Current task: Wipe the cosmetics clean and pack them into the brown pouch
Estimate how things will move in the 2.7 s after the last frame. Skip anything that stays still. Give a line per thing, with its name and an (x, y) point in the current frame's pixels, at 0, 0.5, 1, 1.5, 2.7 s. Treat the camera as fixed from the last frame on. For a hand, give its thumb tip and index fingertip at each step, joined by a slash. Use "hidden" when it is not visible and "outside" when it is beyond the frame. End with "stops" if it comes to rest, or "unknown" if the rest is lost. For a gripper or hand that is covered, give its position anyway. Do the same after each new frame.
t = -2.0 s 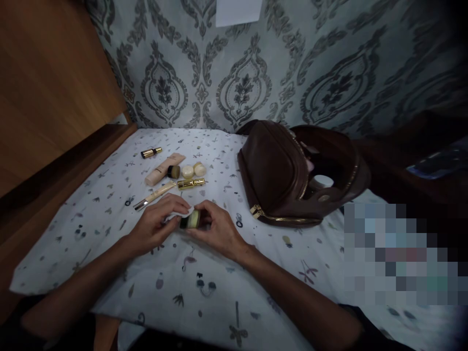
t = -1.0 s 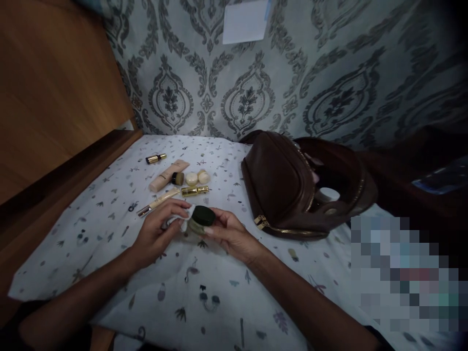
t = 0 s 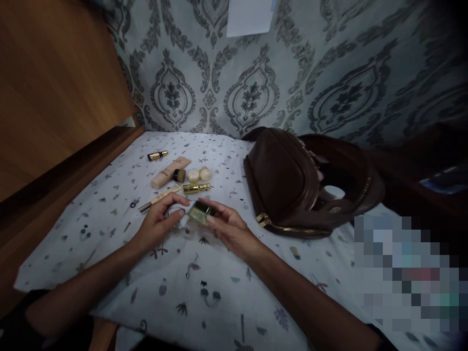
green jar with dark green lid: (201, 213) (200, 218) (198, 219) (198, 223) (211, 208)
white wipe: (180, 212) (183, 216) (184, 214) (189, 221) (200, 223)
left hand: (186, 210)/(187, 206) (184, 213)/(191, 213) (183, 212)/(189, 213) (183, 220)/(195, 224) (197, 237)/(200, 242)
right hand: (206, 217)/(199, 200) (201, 224)/(201, 199) (201, 227)/(197, 204) (197, 228)/(203, 212) (219, 201)/(207, 212)

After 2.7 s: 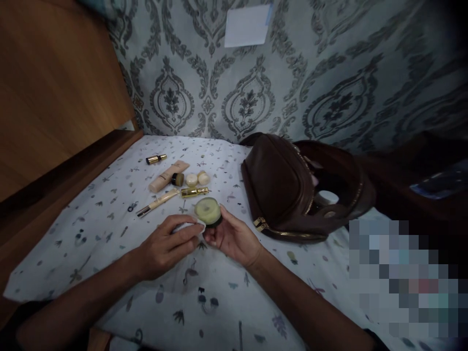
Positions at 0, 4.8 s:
green jar with dark green lid: (208, 213) (308, 198)
left hand: (195, 242)/(198, 247) (195, 223)/(192, 224)
right hand: (217, 205)/(205, 216) (257, 276)/(264, 288)

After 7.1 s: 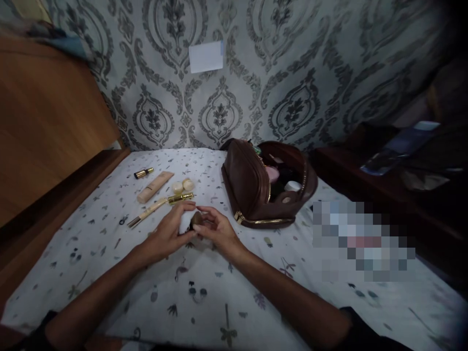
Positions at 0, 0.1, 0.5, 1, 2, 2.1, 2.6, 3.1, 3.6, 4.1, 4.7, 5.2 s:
small amber jar with black lid: (197, 222) (196, 220) (196, 224) (196, 216) (192, 221) (193, 221) (192, 223) (198, 218) (202, 217) (198, 219) (200, 216) (202, 214)
white wipe: (186, 221) (185, 222) (182, 225) (193, 237) (178, 225) (179, 225) (180, 221) (182, 223) (185, 227) (182, 224) (183, 223) (185, 230)
left hand: (195, 227)/(197, 210) (191, 227)/(198, 211) (184, 224)/(195, 213) (192, 239)/(204, 234) (196, 229)/(189, 219) (196, 229)/(187, 222) (182, 225)/(187, 215) (183, 226)/(189, 215) (182, 230)/(197, 213) (183, 228)/(194, 208) (186, 228)/(193, 209) (183, 232)/(195, 219)
right hand: (193, 226)/(196, 210) (193, 226)/(196, 212) (197, 220)/(197, 217) (199, 217)/(199, 215) (197, 221)/(192, 210) (196, 223)/(194, 211) (191, 233)/(196, 217) (196, 224)/(197, 204) (198, 223)/(199, 207) (199, 222)/(197, 211) (198, 221)/(202, 211) (199, 219)/(207, 214)

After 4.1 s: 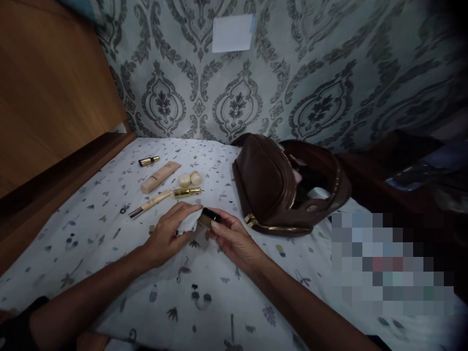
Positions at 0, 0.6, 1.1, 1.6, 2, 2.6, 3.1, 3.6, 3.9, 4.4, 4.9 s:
small amber jar with black lid: (208, 218) (210, 215) (212, 213) (222, 214) (402, 168) (373, 194) (392, 175) (321, 173) (320, 181) (334, 176) (298, 177)
white wipe: (189, 222) (190, 221) (192, 229) (191, 235) (260, 215) (275, 215) (277, 216) (292, 218) (291, 221) hidden hidden
brown zippered pouch: (287, 185) (287, 185) (287, 185) (287, 185) (287, 185) (301, 185) (302, 184) (300, 179) (301, 180) (301, 187) (305, 187)
left hand: (189, 227)/(205, 206) (193, 226)/(201, 206) (190, 232)/(205, 219) (184, 232)/(203, 224) (258, 214)/(275, 214) (267, 208)/(290, 212) (270, 204)/(287, 212) (307, 201)/(296, 205) (305, 202)/(294, 206) (277, 202)/(291, 210) (279, 201)/(291, 210)
right hand: (211, 224)/(207, 209) (209, 222)/(213, 209) (210, 219)/(217, 214) (224, 218)/(225, 212) (388, 177)/(374, 167) (365, 211)/(365, 186) (375, 195)/(385, 166) (318, 182)/(307, 162) (316, 186)/(300, 168) (329, 184)/(317, 168) (291, 189)/(282, 182)

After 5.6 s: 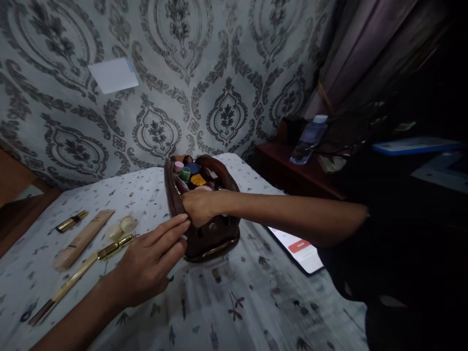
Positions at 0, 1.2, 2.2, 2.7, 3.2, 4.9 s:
brown zippered pouch: (203, 210) (200, 210) (202, 205) (208, 201) (205, 202) hidden
left hand: (165, 248)/(184, 248) (161, 250)/(182, 249) (174, 249)/(184, 251) unknown
right hand: (194, 224)/(193, 219) (197, 228)/(199, 225) (230, 245)/(210, 246) (230, 260)/(212, 252) (233, 251)/(209, 247) unknown

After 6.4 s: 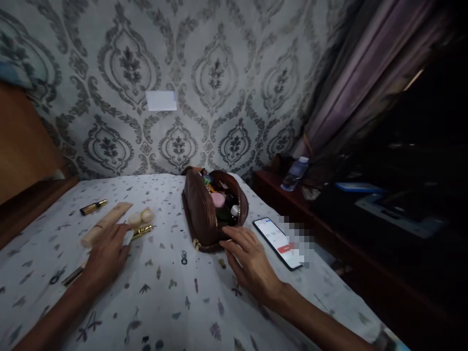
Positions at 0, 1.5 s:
shiny gold cosmetic tube: (142, 231) (167, 251)
left hand: (125, 242)/(132, 230) (157, 259)/(164, 241)
right hand: (230, 247)/(219, 244) (159, 257)/(160, 249)

